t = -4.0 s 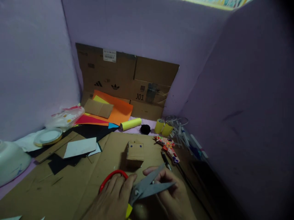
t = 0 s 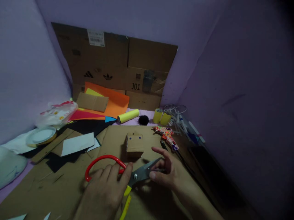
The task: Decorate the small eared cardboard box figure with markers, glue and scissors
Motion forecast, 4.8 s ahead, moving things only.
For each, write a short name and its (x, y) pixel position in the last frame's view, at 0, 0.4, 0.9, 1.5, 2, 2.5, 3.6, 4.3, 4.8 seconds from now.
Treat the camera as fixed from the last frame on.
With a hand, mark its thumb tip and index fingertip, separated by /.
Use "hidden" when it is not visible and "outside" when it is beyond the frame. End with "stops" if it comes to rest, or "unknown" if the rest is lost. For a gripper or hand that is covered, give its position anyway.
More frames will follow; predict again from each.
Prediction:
scissors with red and yellow handles: (135, 177) (136, 176) (123, 166) (129, 171) (129, 170) (128, 170) (134, 180) stops
tiny white paper piece: hidden hidden hidden hidden (135, 195) (139, 188) hidden hidden hidden
left hand: (118, 180)/(130, 164) (117, 180)/(131, 164) (111, 181)/(125, 160) (134, 190)/(131, 173) (130, 187)/(131, 171) (124, 183)/(130, 168) (110, 188)/(129, 167) (115, 185)/(128, 168) (115, 189)/(128, 168)
right hand: (148, 174)/(152, 150) (150, 168)/(155, 149) (157, 160)/(159, 148) (134, 194)/(135, 180) (135, 197)/(135, 180) (137, 187)/(140, 171) (152, 166)/(153, 153) stops

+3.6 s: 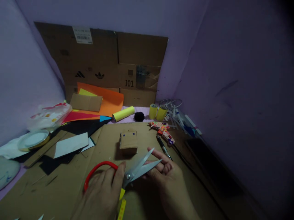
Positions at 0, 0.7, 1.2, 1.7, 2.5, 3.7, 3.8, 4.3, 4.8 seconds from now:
scissors with red and yellow handles: (128, 177) (128, 177) (128, 177) (121, 171) (114, 165) (125, 172) stops
tiny white paper piece: hidden hidden hidden hidden (142, 170) (129, 195) stops
left hand: (103, 187)/(123, 165) (108, 184)/(123, 165) (109, 187)/(123, 166) (112, 184)/(123, 165) (113, 175)/(115, 167) (123, 191)/(130, 176) (123, 190)/(130, 176) stops
right hand: (142, 161)/(147, 148) (142, 165)/(146, 149) (142, 163)/(146, 147) (143, 161)/(146, 149) (139, 167)/(142, 158) (126, 190)/(131, 171) (127, 189)/(131, 170) (125, 202)/(130, 168) (125, 199)/(131, 167)

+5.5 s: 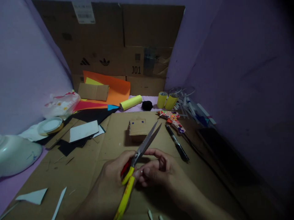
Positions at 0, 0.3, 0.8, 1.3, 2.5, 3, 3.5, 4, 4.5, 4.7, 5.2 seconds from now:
scissors with red and yellow handles: (136, 156) (135, 155) (137, 156) (138, 157) (138, 158) (139, 159) (140, 161) (138, 159) (136, 155) stops
right hand: (140, 168)/(141, 153) (137, 177)/(142, 154) (137, 183)/(140, 155) (136, 179)/(140, 155) (137, 179)/(141, 154) (136, 178)/(140, 156) (139, 177)/(144, 159) (139, 173)/(143, 154) (139, 173)/(143, 154) (139, 175)/(143, 154) (138, 176)/(143, 155)

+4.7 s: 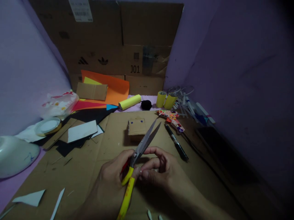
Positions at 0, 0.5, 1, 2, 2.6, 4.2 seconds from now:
scissors with red and yellow handles: (135, 156) (136, 156) (134, 154) (130, 147) (129, 147) hidden
left hand: (136, 167)/(139, 157) (139, 167)/(141, 160) (136, 165)/(137, 158) (131, 161)/(131, 151) (129, 161)/(131, 151) unknown
right hand: (137, 175)/(142, 154) (137, 176)/(142, 155) (139, 174)/(142, 155) (139, 188)/(141, 184) (139, 197)/(143, 185) (153, 158)/(153, 163)

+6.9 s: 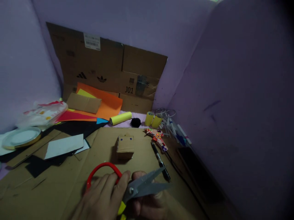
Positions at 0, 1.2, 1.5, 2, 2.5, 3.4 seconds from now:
left hand: (115, 190)/(128, 174) (114, 184)/(127, 170) (113, 186)/(126, 172) stops
right hand: (145, 184)/(135, 186) (140, 187)/(132, 189) (138, 188)/(132, 192) (140, 189)/(135, 193) (140, 187)/(133, 193) (157, 167)/(141, 190)

